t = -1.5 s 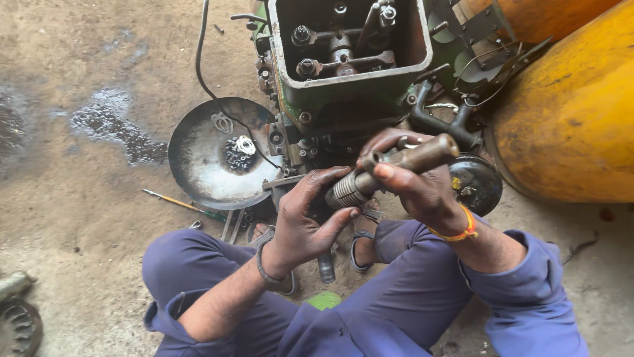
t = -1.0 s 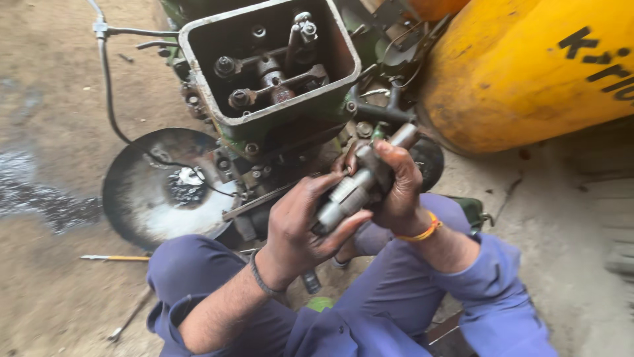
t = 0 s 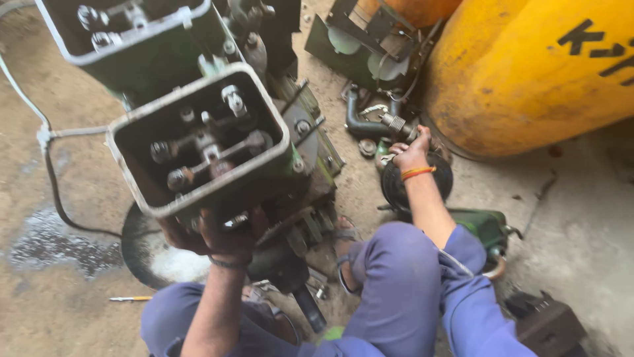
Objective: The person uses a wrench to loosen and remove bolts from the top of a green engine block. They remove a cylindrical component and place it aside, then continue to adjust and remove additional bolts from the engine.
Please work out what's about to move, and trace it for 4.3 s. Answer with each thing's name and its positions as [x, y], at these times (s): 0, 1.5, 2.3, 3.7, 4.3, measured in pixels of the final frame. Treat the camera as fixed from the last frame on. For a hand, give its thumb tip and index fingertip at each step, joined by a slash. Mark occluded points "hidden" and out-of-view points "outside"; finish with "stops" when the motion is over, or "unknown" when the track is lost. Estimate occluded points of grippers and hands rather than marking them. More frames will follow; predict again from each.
cylindrical metal injector with spring: [404, 129] [378, 85] [409, 69] stops
left hand: [252, 207]/[218, 186] [254, 208]/[217, 209] [234, 219]/[192, 224] [248, 193]/[211, 185] [239, 194]/[197, 195]
right hand: [422, 120]/[410, 129] [370, 102]/[377, 110] [333, 205]/[339, 199] outside outside/[316, 6]

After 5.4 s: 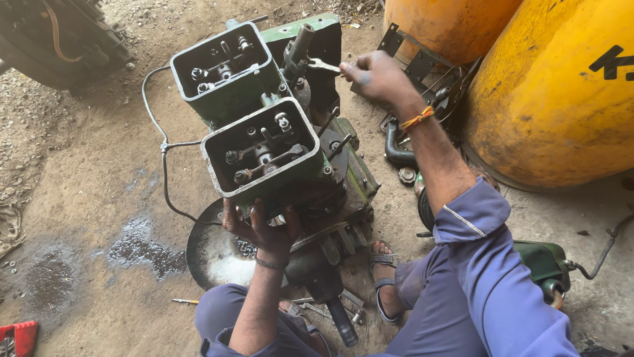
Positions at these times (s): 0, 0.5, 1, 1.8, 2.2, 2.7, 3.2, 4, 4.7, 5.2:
silver open-ended wrench: [332, 67] [321, 75] [315, 69] [317, 62] [315, 61] [314, 64] [320, 62] [330, 65] [315, 66] hidden
left hand: [285, 204]/[254, 199] [286, 203]/[256, 198] [290, 204]/[258, 197] [305, 170]/[276, 160] [307, 194]/[270, 162] [304, 192]/[268, 164] [308, 188]/[270, 162] [301, 176]/[270, 162] stops
right hand: [341, 66]/[350, 81] [323, 83]/[326, 75] [312, 75]/[330, 80] [318, 62]/[336, 61] [311, 50]/[339, 64] [313, 55]/[337, 70] [318, 45]/[339, 72] [329, 69]/[328, 64] [323, 74]/[319, 63] [305, 80]/[312, 81]

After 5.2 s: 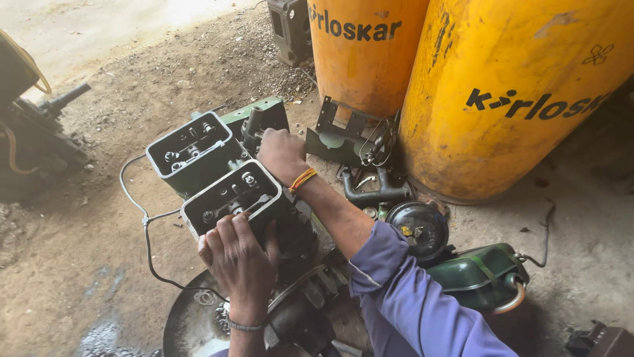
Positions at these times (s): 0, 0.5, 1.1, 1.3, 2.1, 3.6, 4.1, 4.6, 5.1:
silver open-ended wrench: hidden hidden [275, 128] [281, 127] [268, 139] [274, 135] [269, 137] [267, 141] [286, 129]
left hand: [272, 224]/[245, 216] [265, 236]/[233, 218] [271, 229]/[239, 220] [269, 225]/[241, 218] [269, 225]/[242, 219] [268, 222]/[247, 217] stops
right hand: [262, 149]/[268, 148] [257, 140]/[265, 146] [277, 127]/[288, 135] [285, 128]/[298, 139] [270, 141]/[279, 143] [280, 133]/[286, 144] [274, 139]/[281, 145] [265, 146]/[278, 144] [290, 133]/[287, 131]

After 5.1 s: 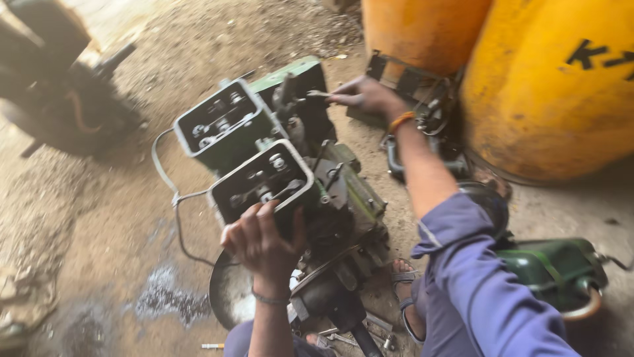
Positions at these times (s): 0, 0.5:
silver open-ended wrench: [325, 95] [305, 107]
right hand: [328, 101]/[326, 98] [313, 114]/[319, 114]

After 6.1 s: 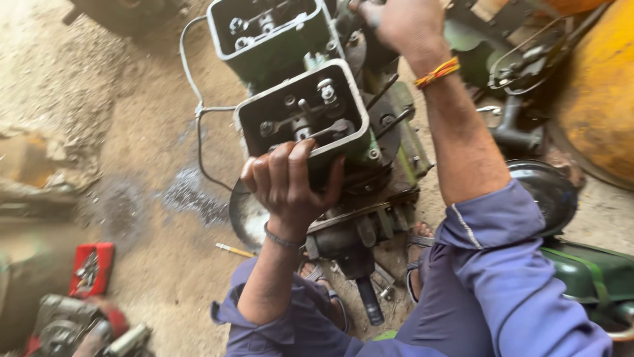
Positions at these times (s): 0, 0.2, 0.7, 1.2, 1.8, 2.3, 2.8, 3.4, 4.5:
silver open-ended wrench: hidden hidden hidden [386, 11] [379, 15] [405, 5] [396, 37] [390, 40] [383, 39]

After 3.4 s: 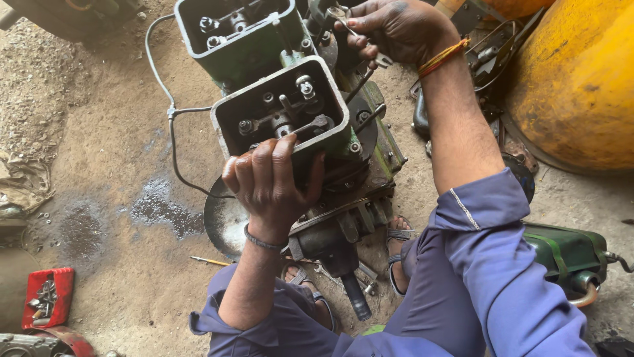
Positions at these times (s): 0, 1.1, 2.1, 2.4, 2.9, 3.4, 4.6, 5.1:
silver open-ended wrench: [361, 38] [354, 37] [373, 14] outside outside [371, 1] outside outside
left hand: [318, 151]/[290, 135] [316, 149]/[290, 134] [320, 146]/[292, 130] stops
right hand: [353, 17]/[344, 28] [350, 14]/[339, 27] [381, 1]/[362, 0] outside outside outside outside outside

